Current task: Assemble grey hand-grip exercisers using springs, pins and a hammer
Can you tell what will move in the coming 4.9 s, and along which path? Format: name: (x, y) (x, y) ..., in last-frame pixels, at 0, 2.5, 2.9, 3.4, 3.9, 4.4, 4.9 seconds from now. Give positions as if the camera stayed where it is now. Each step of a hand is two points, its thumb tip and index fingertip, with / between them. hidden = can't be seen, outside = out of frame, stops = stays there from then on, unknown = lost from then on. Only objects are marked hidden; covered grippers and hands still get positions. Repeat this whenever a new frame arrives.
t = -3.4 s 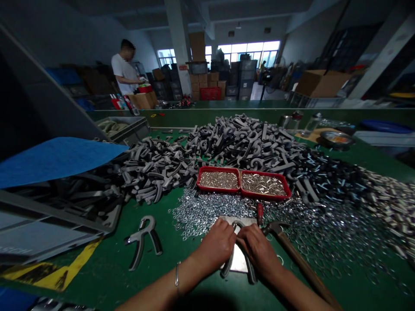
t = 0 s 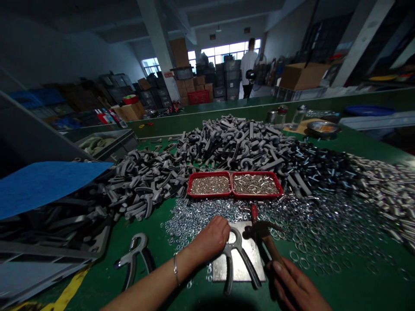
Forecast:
assembled grey hand-grip exerciser: (237, 249) (100, 263) stops
grey and black T-shaped handle half: hidden (189, 222) (177, 218) (211, 230) (222, 243) (222, 258) (225, 258)
small steel coil spring: hidden hidden hidden (307, 200) (246, 243) (245, 255) (240, 262)
left hand: (227, 232)/(229, 236) (187, 228)/(193, 219) (187, 222)/(185, 223) (224, 231)/(222, 228) (232, 247)/(233, 242) (236, 260)/(236, 255) (239, 260)/(237, 256)

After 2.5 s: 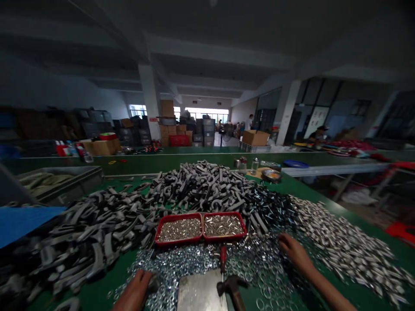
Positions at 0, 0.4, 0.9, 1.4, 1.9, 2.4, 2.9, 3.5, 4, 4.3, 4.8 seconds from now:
grey and black T-shaped handle half: (150, 283) (138, 277) (178, 284) (189, 298) outside outside outside outside outside outside outside
small steel coil spring: hidden hidden (263, 238) (213, 291) (212, 308) outside (212, 306) (211, 299) outside outside outside
left hand: (147, 292)/(157, 278) (150, 281)/(146, 283) (191, 282)/(191, 281) (199, 299)/(200, 295) outside outside outside outside/(193, 296) outside outside (103, 304)/(114, 308)
right hand: (281, 243)/(277, 240) (272, 238)/(273, 236) (262, 238)/(261, 239) (211, 301)/(213, 310) outside/(212, 309) outside (210, 310)/outside (203, 304)/(206, 296) outside (121, 303)/outside (159, 282)/(158, 286)

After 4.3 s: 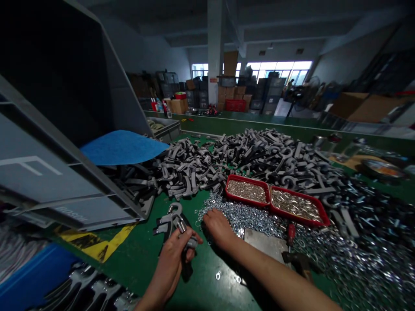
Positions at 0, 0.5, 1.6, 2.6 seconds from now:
grey and black T-shaped handle half: (189, 249) (207, 236) (196, 244) (250, 245)
small steel coil spring: (181, 227) (195, 220) (186, 226) (241, 228)
left hand: (191, 227)/(194, 232) (205, 218)/(209, 223) (199, 224)/(200, 230) (250, 229)/(248, 229)
right hand: (205, 221)/(203, 224) (232, 222)/(230, 224) (215, 224)/(213, 226) (259, 246)/(256, 242)

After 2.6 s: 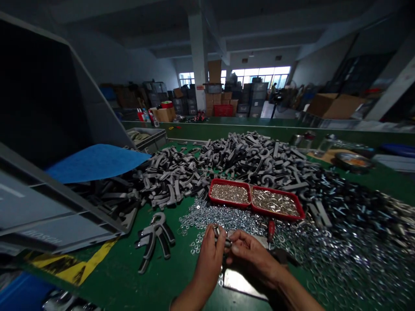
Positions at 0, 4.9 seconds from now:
grey and black T-shaped handle half: (225, 247) (265, 297)
small steel coil spring: (217, 232) (255, 286)
left hand: (224, 231)/(225, 232) (265, 282)/(265, 284)
right hand: (231, 247)/(231, 243) (252, 300)/(245, 295)

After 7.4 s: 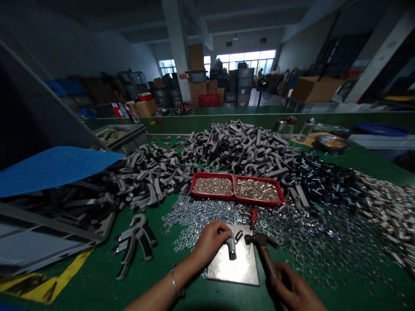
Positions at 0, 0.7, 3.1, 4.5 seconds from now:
grey and black T-shaped handle half: (231, 248) (231, 246) (238, 268) (239, 297)
grey and black hooked handle half: hidden hidden (201, 209) (225, 257)
wooden-handled claw hammer: (268, 261) (257, 245) (276, 254) (276, 254)
small steel coil spring: (239, 236) hidden hidden (241, 259)
left hand: (229, 232)/(229, 235) (233, 259)/(228, 218) (200, 240)/(200, 205) (227, 261)/(232, 258)
right hand: (271, 274)/(267, 270) (261, 257)/(253, 249) (247, 249)/(239, 257) (237, 267)/(235, 270)

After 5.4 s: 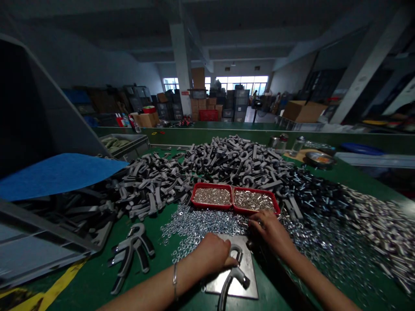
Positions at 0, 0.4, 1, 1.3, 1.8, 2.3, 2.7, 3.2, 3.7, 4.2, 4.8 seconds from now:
grey and black T-shaped handle half: (233, 278) (233, 274) (233, 274) (232, 274) (232, 275) (239, 275) (238, 274) (239, 272) (228, 264) stops
grey and black hooked handle half: (228, 253) (223, 258) (223, 258) (228, 251) (233, 249) (230, 250) (229, 252) (229, 250) (242, 260) (242, 262) (242, 266)
wooden-handled claw hammer: (274, 259) (274, 259) (274, 259) (274, 259) hidden hidden hidden (259, 259) hidden hidden (289, 250)
red-handled screwdriver: (253, 228) (253, 228) (253, 228) (253, 228) (253, 228) (253, 228) (253, 228) (253, 228) (253, 228) (262, 228) (250, 234)
small steel coil spring: (239, 257) (239, 255) (239, 255) (239, 255) (240, 255) (240, 256) (240, 256) (234, 249) (229, 243) stops
left hand: (237, 259)/(226, 247) (247, 198)/(246, 197) (238, 209)/(239, 210) (229, 252)/(227, 257) (236, 256)/(232, 257) (242, 281)/(236, 265) (232, 280)/(236, 259) (231, 279)/(236, 263) (218, 259)/(222, 244) (230, 266)/(230, 249) (229, 268)/(228, 249)
right hand: (252, 221)/(250, 220) (251, 198)/(250, 199) (252, 196)/(251, 196) (250, 212)/(247, 213) (246, 243)/(247, 249) (245, 244)/(246, 250) (254, 250)/(253, 243) (262, 263)/(261, 266) (264, 233)/(265, 237) (252, 227)/(250, 229) (240, 237)/(239, 240)

